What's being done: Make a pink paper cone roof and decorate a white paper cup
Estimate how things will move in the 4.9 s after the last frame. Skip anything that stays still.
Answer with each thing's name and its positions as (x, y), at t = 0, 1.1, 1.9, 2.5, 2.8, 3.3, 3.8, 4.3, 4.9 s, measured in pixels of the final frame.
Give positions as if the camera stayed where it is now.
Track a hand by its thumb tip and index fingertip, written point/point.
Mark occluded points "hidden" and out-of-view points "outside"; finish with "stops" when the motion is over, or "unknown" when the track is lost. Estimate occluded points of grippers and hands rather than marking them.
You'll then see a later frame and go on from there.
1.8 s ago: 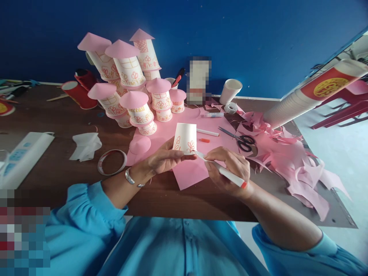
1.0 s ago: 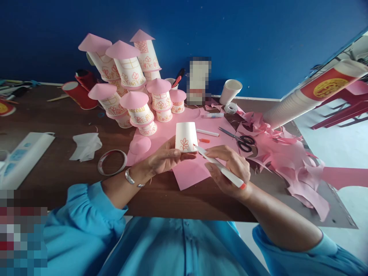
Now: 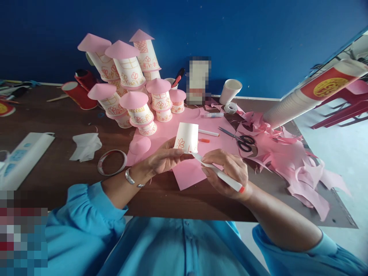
right hand: (205, 166)/(202, 164) (209, 163)/(205, 165) stops

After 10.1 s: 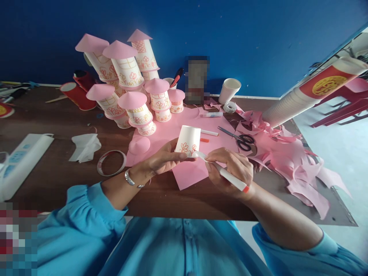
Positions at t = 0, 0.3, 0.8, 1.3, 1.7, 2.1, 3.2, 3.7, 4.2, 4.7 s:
white paper cup with red flower drawings: (189, 141) (186, 137) (189, 133) (185, 138) (186, 137) (188, 134) (185, 137) (187, 141) stops
white marker with red end: (223, 172) (225, 168) (220, 166) (216, 171) (223, 174) (224, 173) (221, 171) stops
left hand: (188, 156)/(195, 146) (183, 150)/(191, 143) (184, 145)/(192, 140) (186, 154)/(193, 142) (187, 154)/(193, 138) (186, 148)/(193, 136) (184, 154)/(191, 139) (190, 162)/(192, 152) stops
right hand: (209, 159)/(206, 163) (211, 161)/(210, 155) (205, 163)/(205, 153) (201, 168)/(199, 158) (207, 164)/(206, 164) (209, 166)/(206, 162) (206, 163)/(203, 159) (205, 165)/(204, 166) (204, 163)/(201, 166) (206, 161)/(204, 165)

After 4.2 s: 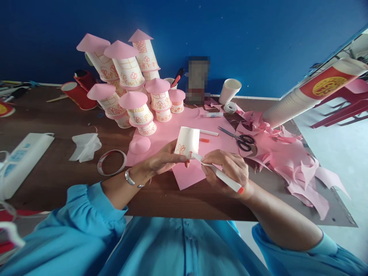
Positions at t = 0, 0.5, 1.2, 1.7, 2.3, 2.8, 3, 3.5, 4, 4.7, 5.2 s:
left hand: (191, 161)/(193, 154) (190, 160)/(194, 152) (192, 160)/(193, 154) (192, 160)/(195, 154) (193, 162)/(199, 150) (193, 162)/(197, 151) (192, 161)/(197, 151) (193, 162)/(198, 150) (192, 161)/(196, 152) stops
right hand: (204, 163)/(202, 166) (206, 161)/(205, 165) (206, 163)/(203, 166) (205, 163)/(203, 167) (206, 161)/(203, 165) (208, 161)/(204, 164) stops

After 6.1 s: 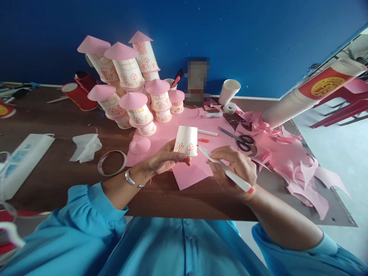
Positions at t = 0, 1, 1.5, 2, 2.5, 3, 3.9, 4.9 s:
white paper cup with red flower drawings: (186, 141) (186, 137) (185, 140) (189, 144) (188, 149) stops
white marker with red end: (226, 170) (225, 170) (225, 172) (215, 135) (208, 137) (216, 132) (224, 197) (215, 152)
red marker cap: (204, 140) (204, 140) (204, 140) (204, 140) (204, 140) (200, 140) (185, 149) (185, 146)
left hand: (189, 157)/(192, 150) (184, 153)/(191, 144) (193, 162)/(192, 142) (198, 164)/(188, 133) (196, 167)/(190, 134) (186, 144)/(181, 124) (180, 146)/(183, 146) (185, 146)/(184, 143)
right hand: (212, 161)/(211, 160) (210, 160)/(209, 160) (209, 164)/(207, 160) (211, 142)/(202, 130) (210, 144)/(198, 135) (202, 144)/(197, 134) (205, 184)/(204, 184) (209, 158)/(207, 152)

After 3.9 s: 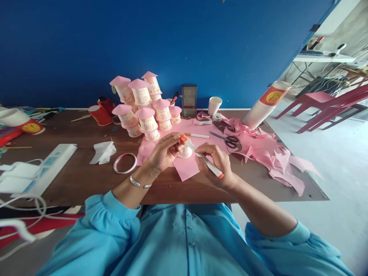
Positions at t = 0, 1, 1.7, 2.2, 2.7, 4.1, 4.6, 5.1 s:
white paper cup with red flower drawings: (185, 150) (185, 150) (185, 150) (185, 150) (185, 150) (189, 137) (186, 139) (187, 140)
white marker with red end: (211, 166) (204, 141) (183, 132) (186, 126) stops
red marker cap: (183, 140) (183, 138) (173, 137) (178, 132) hidden hidden hidden hidden
white marker with orange end: (200, 136) (200, 136) (204, 128) (202, 133) (202, 131) (218, 144) (205, 161) (204, 160)
orange marker cap: (187, 134) (187, 134) (195, 126) (183, 137) (186, 137) hidden hidden hidden
left hand: (180, 136)/(182, 138) (183, 138)/(182, 138) (175, 137)/(173, 133) (183, 140)/(187, 137) (185, 138)/(189, 138) (188, 128)/(193, 130) (186, 130)/(190, 134) (189, 133)/(190, 136)
right hand: (198, 156)/(196, 155) (199, 141)/(198, 141) (212, 131)/(209, 130) (204, 132)/(203, 132) (209, 125)/(203, 129) (207, 141)/(206, 139) (195, 155)/(191, 151) (194, 154)/(191, 151)

